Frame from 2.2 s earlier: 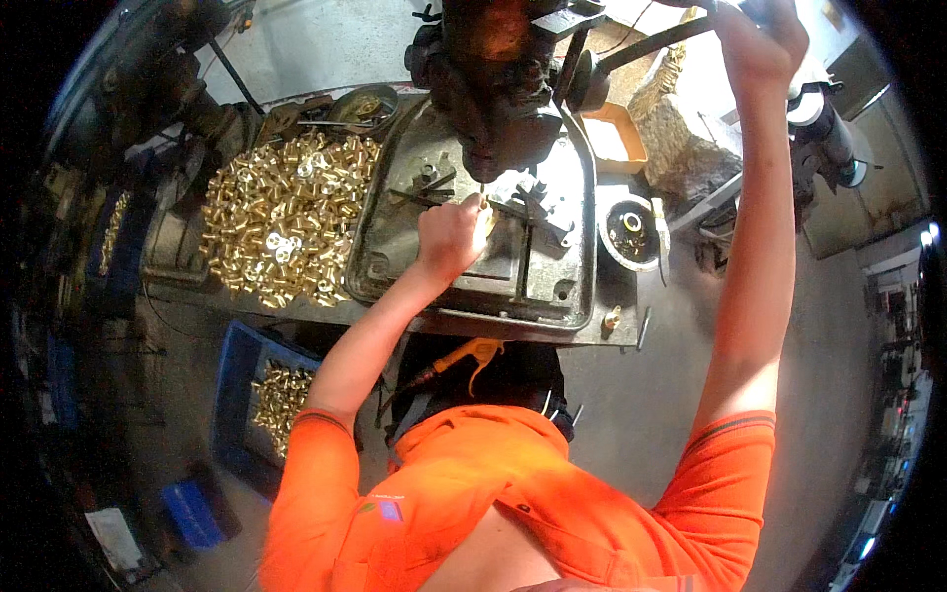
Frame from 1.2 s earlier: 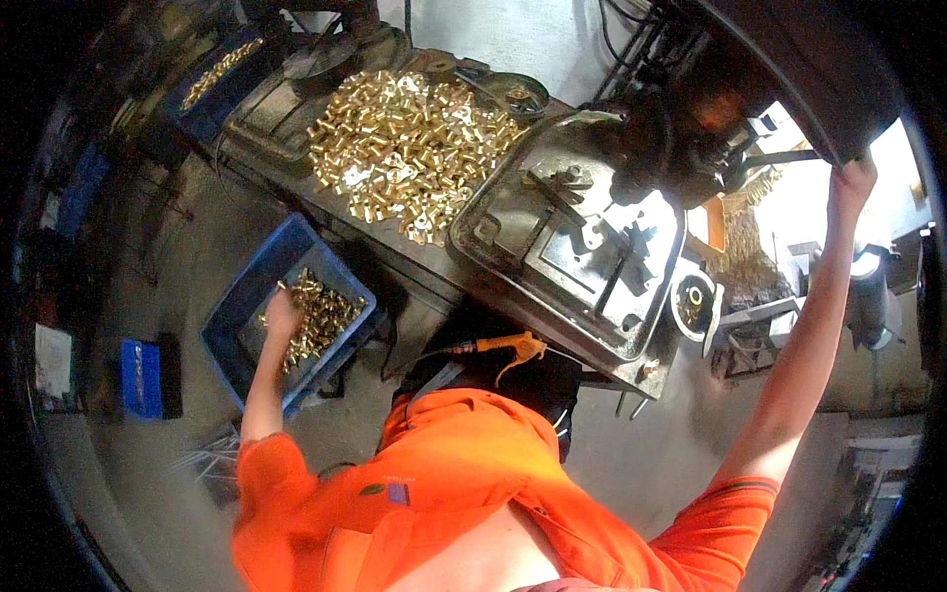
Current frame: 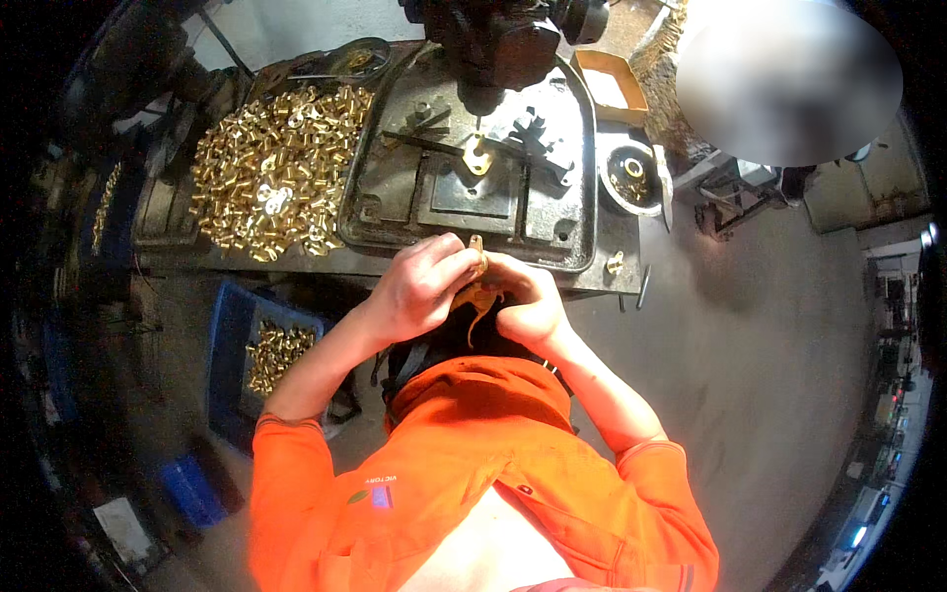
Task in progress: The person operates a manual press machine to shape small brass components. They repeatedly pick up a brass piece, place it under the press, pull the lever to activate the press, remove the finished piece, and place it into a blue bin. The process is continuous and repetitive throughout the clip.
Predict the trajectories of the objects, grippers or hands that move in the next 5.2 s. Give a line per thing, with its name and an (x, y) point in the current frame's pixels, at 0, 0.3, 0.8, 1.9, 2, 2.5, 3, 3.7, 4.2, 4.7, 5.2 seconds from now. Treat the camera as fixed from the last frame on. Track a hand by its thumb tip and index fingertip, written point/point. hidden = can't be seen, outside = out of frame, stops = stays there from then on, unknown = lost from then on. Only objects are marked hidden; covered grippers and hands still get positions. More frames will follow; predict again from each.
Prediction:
small flanged brass fitting: (475, 258) (480, 270) (463, 266) (485, 163) (483, 162) (485, 166) (488, 155) stops
dark metal press lever: hidden hidden hidden outside outside outside outside (633, 55) (643, 90) (628, 106) (616, 113)
left hand: (469, 277)/(474, 262) (470, 292)/(477, 281) (435, 261)/(449, 252) (485, 162)/(483, 149) (484, 158)/(480, 143) (490, 157)/(485, 143) (487, 183)/(486, 158) (479, 186)/(483, 144) (484, 181)/(487, 153) (471, 172)/(487, 149) (469, 169)/(468, 171)
right hand: (501, 322)/(470, 257) (517, 303)/(502, 221) (484, 345)/(460, 280) (548, 313)/(536, 270) (552, 310)/(542, 266) (641, 217)/(626, 174) unknown

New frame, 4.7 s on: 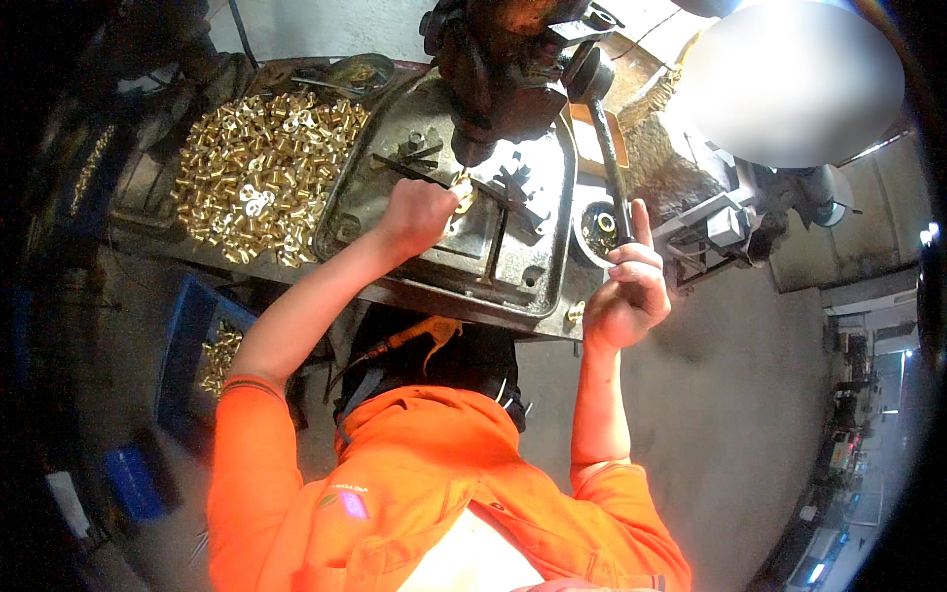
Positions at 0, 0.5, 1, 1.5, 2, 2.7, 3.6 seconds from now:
small flanged brass fitting: (460, 194) (462, 193) (465, 192) (460, 194) (460, 192) (466, 189) (433, 206)
dark metal press lever: (611, 167) (597, 170) (591, 166) (596, 174) (618, 162) (650, 141) (650, 45)
left hand: (449, 208)/(467, 187) (448, 205)/(446, 206) (449, 211)/(455, 201) (442, 220)/(439, 214) (447, 215)/(443, 214) (455, 216)/(452, 211) (421, 214)/(424, 199)
right hand: (620, 258)/(614, 273) (587, 267)/(587, 265) (583, 277)/(576, 252) (597, 292)/(592, 262) (620, 300)/(625, 247) (666, 203)/(707, 223) (731, 139)/(741, 105)

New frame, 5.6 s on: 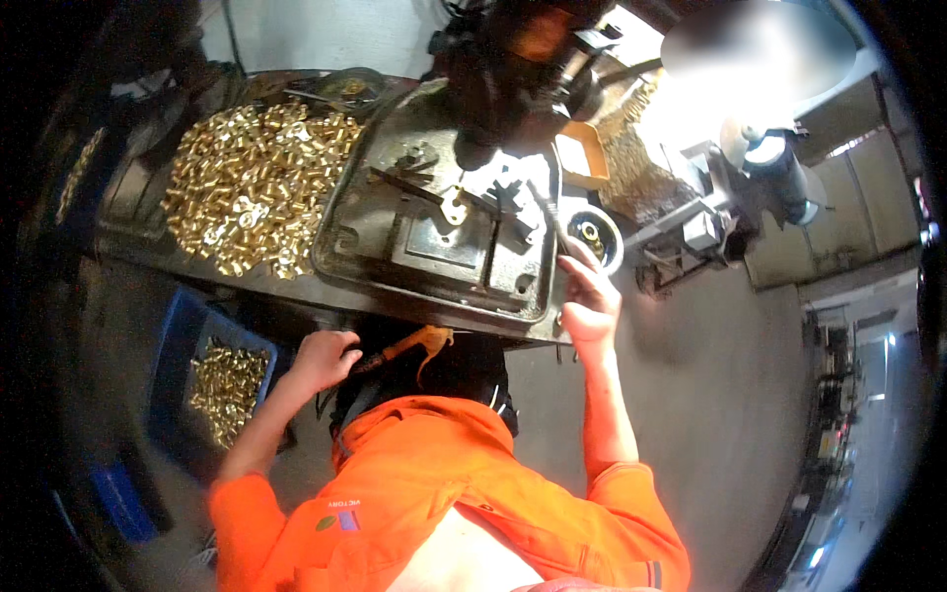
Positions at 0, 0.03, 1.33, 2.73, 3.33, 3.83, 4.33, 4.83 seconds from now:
small flanged brass fitting: hidden hidden hidden hidden hidden hidden (275, 183) (426, 332)
orange air blow gun: (417, 340) (419, 340) (360, 295) (427, 380) (422, 365) stops
slim knife-like hand tool: (552, 219) (569, 220) (616, 245) stops
left hand: (361, 357)/(354, 342) (367, 358)/(361, 342) (341, 314)/(340, 280) (418, 403)/(413, 387) (287, 224)/(283, 214) (281, 189)/(270, 178) (266, 189)/(263, 179) (405, 315)/(426, 322)
right hand: (567, 296)/(564, 255) (583, 299)/(584, 259) (607, 333)/(610, 308) (572, 367)/(561, 338) (535, 365)/(522, 338) (538, 364)/(527, 338) (526, 365)/(517, 339) (455, 369)/(430, 313)

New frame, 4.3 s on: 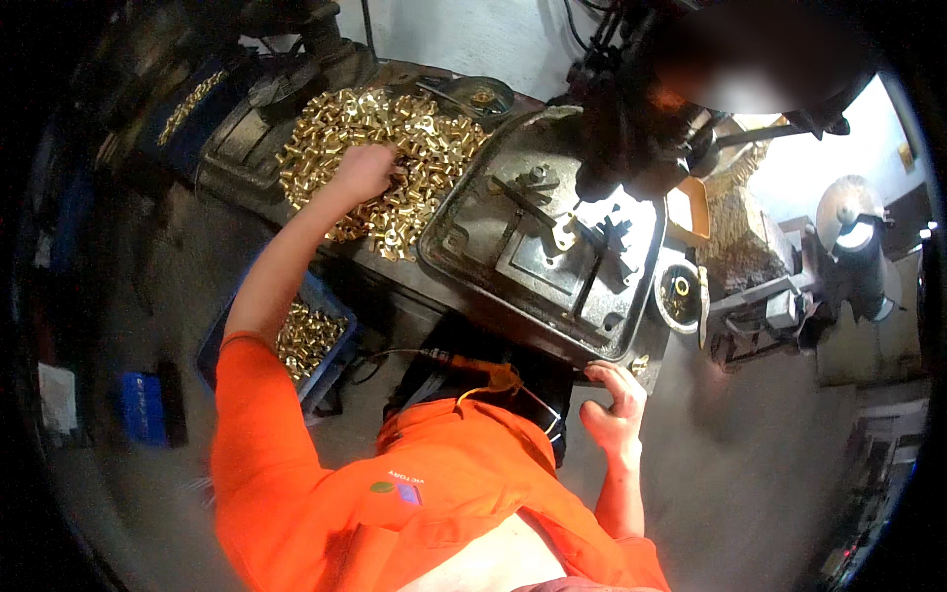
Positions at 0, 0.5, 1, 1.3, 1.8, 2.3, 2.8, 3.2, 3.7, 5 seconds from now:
small flanged brass fitting: (397, 167) (512, 343) (514, 331) (513, 323) (514, 320) (516, 326) (517, 328) (520, 312) (557, 231) (563, 232)
left hand: (386, 171)/(386, 161) (497, 322)/(514, 334) (500, 314)/(513, 332) (496, 310)/(510, 323) (500, 307)/(506, 326) (500, 311)/(514, 325) (504, 308)/(519, 326) (507, 294)/(516, 304) (555, 238)/(553, 236) (566, 261)/(563, 236)
right hand: (593, 400)/(593, 373) (528, 385)/(522, 326) (526, 388)/(532, 321) (511, 395)/(510, 330) (528, 390)/(519, 338) (526, 385)/(512, 342) (555, 374)/(549, 319) (554, 378)/(551, 332) (602, 396)/(600, 355) (864, 185)/(852, 148)

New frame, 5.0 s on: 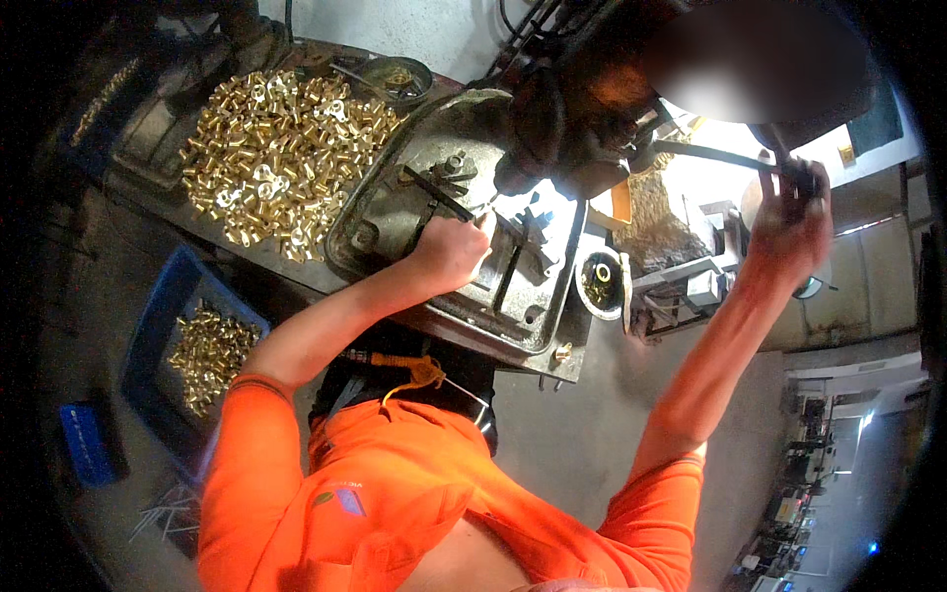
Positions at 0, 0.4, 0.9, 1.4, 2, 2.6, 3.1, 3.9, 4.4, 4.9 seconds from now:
dark metal press lever: (716, 155) (691, 215) (687, 219) (666, 233) (640, 236) (622, 234) (627, 233) (659, 242) (687, 236) (712, 195)
right hand: (817, 200)/(808, 163) (758, 320)/(746, 311) (732, 320)/(728, 322) (685, 333)/(669, 344) (626, 327)/(622, 337) (587, 334)/(590, 320) (594, 346)/(596, 321) (638, 354)/(645, 318) (683, 293)/(702, 315) (753, 228)/(772, 259)

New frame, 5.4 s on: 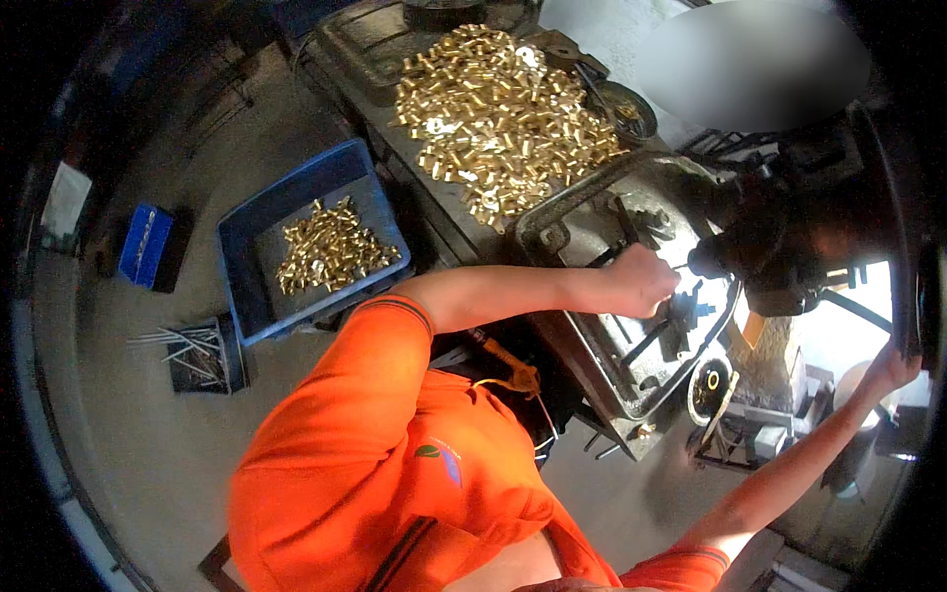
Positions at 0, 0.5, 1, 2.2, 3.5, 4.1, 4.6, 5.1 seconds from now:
small flanged brass fitting: (670, 289) (320, 215) hidden hidden hidden hidden hidden hidden
small flanged brass fitting: hidden hidden hidden (606, 318) (601, 310) (648, 286) stops
left hand: (656, 299)/(655, 287) (329, 217)/(321, 214) (379, 163)/(381, 147) (594, 301)/(610, 303) (588, 296)/(602, 290) (627, 289)/(642, 288) (646, 278)/(654, 268) (632, 296)/(650, 283)
right hand: (903, 331)/(911, 328) (902, 330)/(909, 321) (709, 444)/(726, 370) (552, 381)/(627, 323) (555, 390)/(627, 332) (584, 413)/(617, 376) (601, 420)/(626, 387) (834, 397)/(870, 365)

